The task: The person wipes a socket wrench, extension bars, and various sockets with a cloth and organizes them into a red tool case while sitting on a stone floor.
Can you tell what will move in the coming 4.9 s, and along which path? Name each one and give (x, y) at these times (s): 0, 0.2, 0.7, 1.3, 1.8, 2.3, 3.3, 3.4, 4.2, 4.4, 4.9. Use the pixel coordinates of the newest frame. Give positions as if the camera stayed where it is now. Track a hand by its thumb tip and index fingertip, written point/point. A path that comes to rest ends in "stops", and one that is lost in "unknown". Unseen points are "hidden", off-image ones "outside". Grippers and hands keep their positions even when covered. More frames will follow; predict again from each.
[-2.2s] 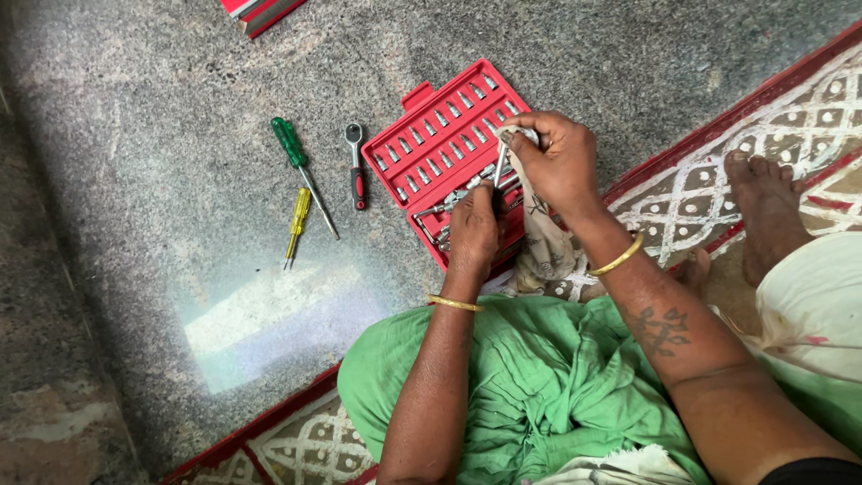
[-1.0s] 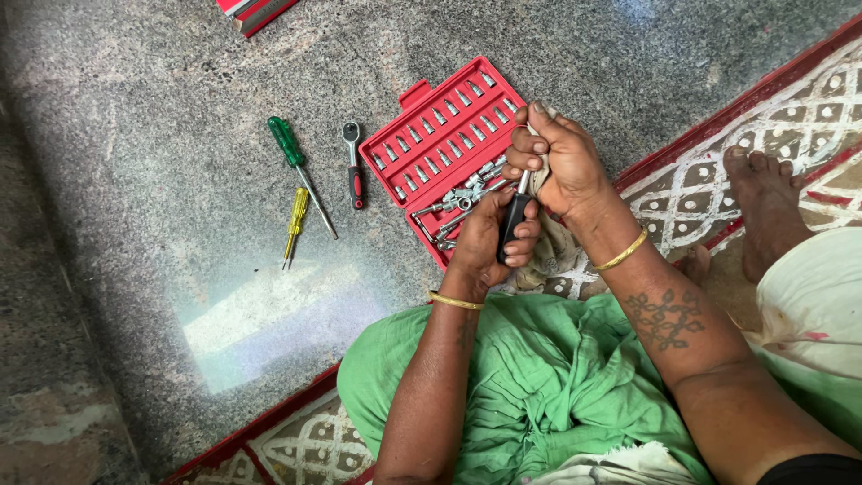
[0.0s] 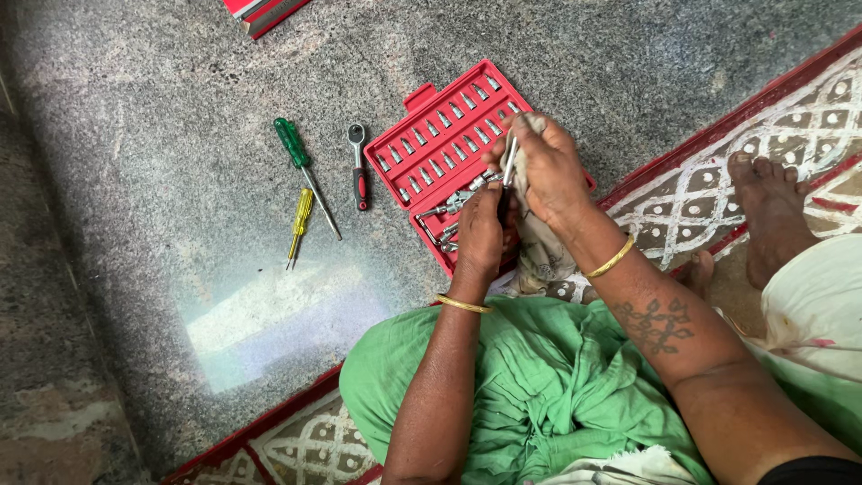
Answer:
black-handled socket driver: (505, 190) (512, 188) (498, 183) (502, 184) (499, 183) (493, 183) (482, 184) (481, 184) (492, 189) (490, 190) (499, 189)
left hand: (489, 182)/(509, 204) (490, 186)/(513, 205) (483, 191)/(498, 196) (485, 192)/(501, 196) (488, 190)/(498, 191) (492, 189)/(485, 187) (481, 187)/(480, 187) (478, 189)/(479, 189) (478, 192)/(503, 203) (476, 191)/(497, 203) (489, 193)/(496, 205)
right hand: (517, 125)/(501, 128) (551, 105)/(530, 109) (527, 140)/(533, 91) (524, 127)/(542, 117) (512, 136)/(507, 125) (498, 163)/(496, 138) (498, 164)/(500, 139) (493, 166)/(495, 143) (512, 141)/(500, 138) (501, 157)/(491, 147) (516, 139)/(509, 132)

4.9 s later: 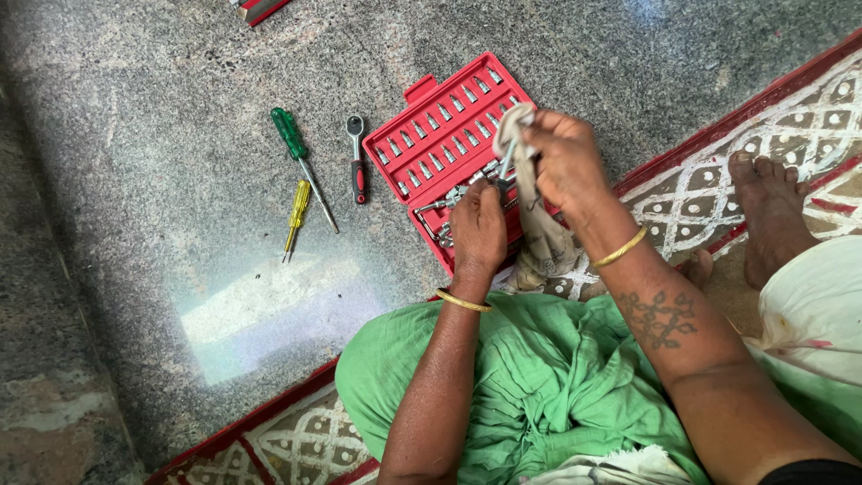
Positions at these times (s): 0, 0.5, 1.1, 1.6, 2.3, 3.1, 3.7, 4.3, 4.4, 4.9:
black-handled socket driver: (500, 182) (491, 173) (491, 175) (517, 179) (516, 182) (510, 179) (496, 174) (503, 174) (513, 184) (528, 186)
beige cleaning cloth: (535, 216) (537, 214) (536, 228) (545, 237) (552, 201) (547, 220) (543, 220) (538, 245) (544, 249) (560, 235)
left hand: (489, 186)/(496, 199) (490, 181)/(485, 184) (499, 187)/(487, 184) (514, 188)/(509, 192) (506, 191)/(520, 202) (498, 186)/(517, 197) (491, 185)/(493, 178) (498, 186)/(495, 176) (509, 193)/(504, 179) (511, 189)/(532, 210)
right hand: (517, 131)/(511, 124) (517, 129)/(507, 116) (499, 163)/(496, 139) (522, 115)/(508, 108) (588, 76)/(569, 76) (515, 127)/(522, 114) (504, 158)/(506, 142) (498, 154)/(491, 167) (504, 144)/(495, 163) (543, 103)/(532, 147)

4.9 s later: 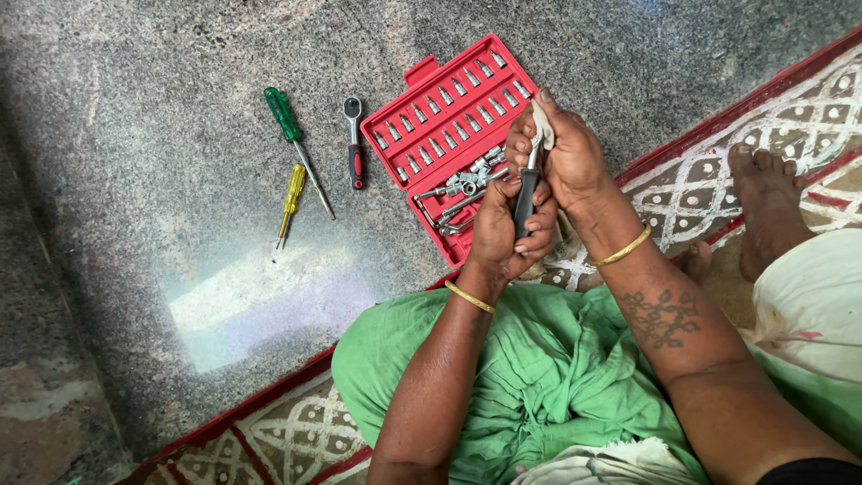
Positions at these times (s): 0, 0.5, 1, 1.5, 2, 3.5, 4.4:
black-handled socket driver: (529, 175) (505, 171) (524, 172) (478, 153) (483, 150) (426, 142) (472, 145)
beige cleaning cloth: (562, 226) (536, 237) (563, 194) (532, 253) (531, 246) (504, 266) (521, 248)
left hand: (513, 178)/(534, 200) (490, 172)/(513, 189) (517, 179)/(537, 187) (474, 165)/(490, 152) (473, 164)/(487, 145) (412, 146)/(431, 120) (461, 156)/(476, 133)
right hand: (548, 90)/(535, 135) (499, 141)/(493, 155) (607, 78)/(574, 99) (484, 156)/(489, 141) (486, 152)/(489, 138) (462, 199)/(450, 178) (482, 155)/(485, 144)

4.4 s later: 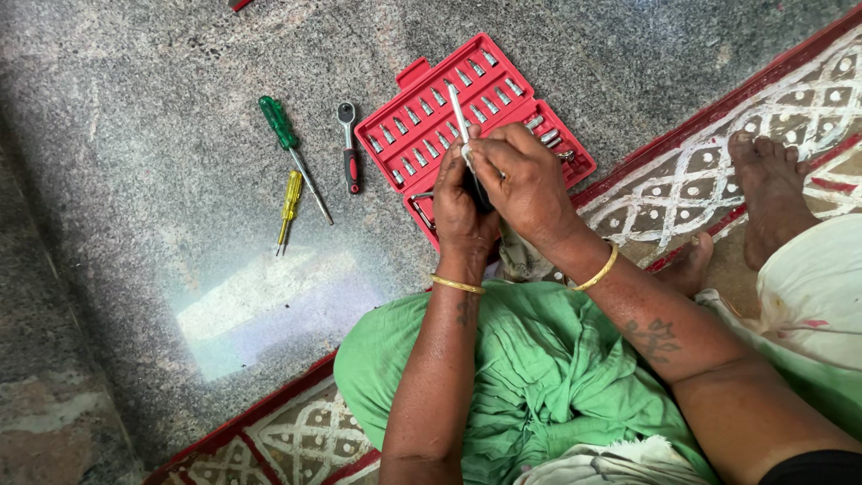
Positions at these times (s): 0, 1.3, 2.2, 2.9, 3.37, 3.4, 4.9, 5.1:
black-handled socket driver: (467, 145) (445, 147) (464, 144) (462, 144) (452, 143) (452, 142) (453, 142) (459, 138)
left hand: (456, 157)/(471, 134) (431, 144)/(452, 126) (450, 145)/(466, 116) (451, 145)/(470, 118) (436, 147)/(460, 117) (434, 147)/(459, 118) (434, 145)/(463, 133) (440, 148)/(467, 137)
right hand: (475, 156)/(477, 145) (470, 196)/(465, 181) (481, 168)/(480, 156) (474, 176)/(475, 164) (471, 184)/(466, 166) (470, 186)/(465, 168) (478, 192)/(473, 181) (475, 175)/(475, 163)

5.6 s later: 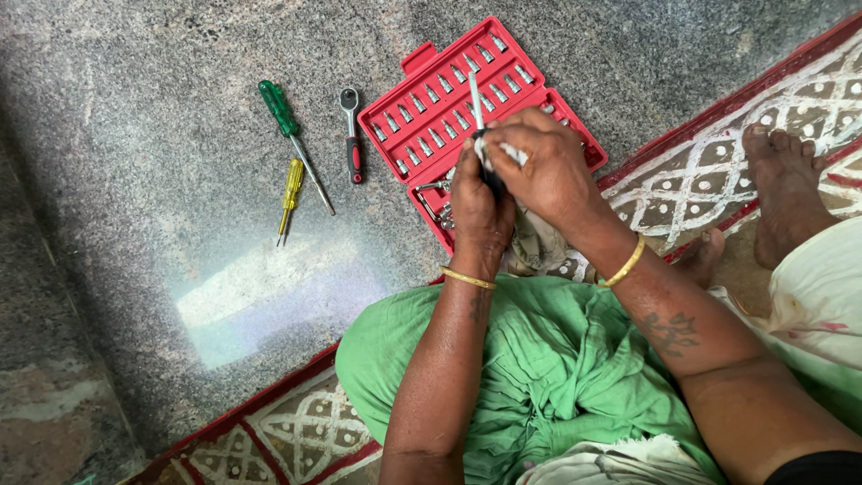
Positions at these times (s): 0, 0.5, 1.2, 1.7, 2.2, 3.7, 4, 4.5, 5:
black-handled socket driver: (482, 135) (477, 132) (459, 131) (468, 134) (473, 134) (456, 138) (458, 139) (455, 138) (440, 139)
beige cleaning cloth: (536, 234) (533, 238) (526, 251) (535, 242) (536, 242) (531, 223) (532, 217) stops
left hand: (465, 146)/(488, 133) (460, 144)/(484, 129) (441, 137)/(465, 111) (450, 135)/(476, 115) (453, 137)/(481, 115) (445, 134)/(452, 118) (442, 136)/(456, 117) (440, 134)/(455, 119) (426, 135)/(436, 121)
right hand: (486, 154)/(488, 142) (483, 164)/(484, 149) (478, 194)/(474, 181) (488, 184)/(486, 171) (492, 182)/(492, 170) (488, 148)/(484, 124) (496, 158)/(482, 141) (503, 149)/(487, 132) (501, 143)/(486, 126)

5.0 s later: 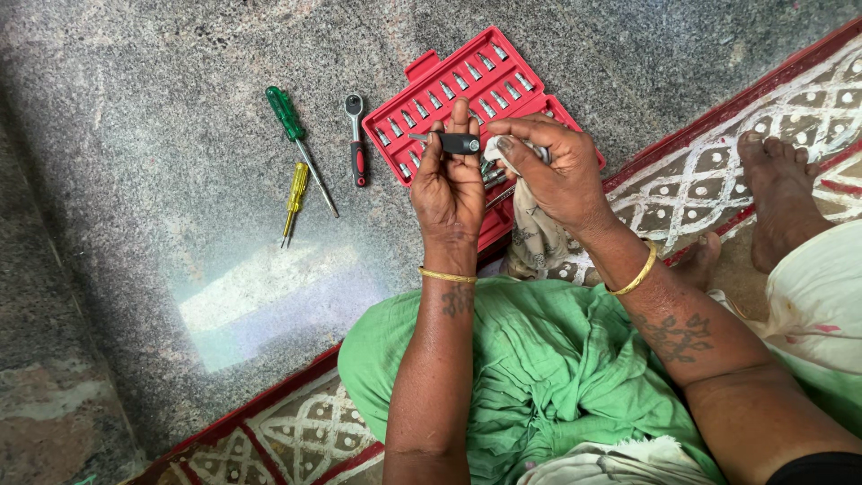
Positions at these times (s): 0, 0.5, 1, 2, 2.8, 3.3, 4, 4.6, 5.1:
black-handled socket driver: (443, 141) (446, 142) (445, 143) (434, 136) (430, 136) (430, 132) (432, 139) (431, 137) (418, 155)
beige cleaning cloth: (533, 218) (531, 220) (531, 221) (529, 235) (530, 234) (528, 219) (531, 224) (530, 224) (531, 238)
left hand: (429, 137)/(440, 124) (432, 136)/(441, 125) (434, 137)/(440, 126) (432, 132)/(426, 115) (436, 131)/(422, 112) (443, 131)/(429, 112) (435, 136)/(425, 119) (443, 138)/(427, 118) (417, 141)/(415, 132)
right hand: (504, 146)/(489, 128) (502, 153)/(502, 136) (502, 156)/(498, 145) (502, 155)/(497, 144) (492, 159)/(492, 148) (503, 143)/(498, 134) (498, 151)/(502, 131) (509, 149)/(506, 141) (491, 176)/(494, 168)

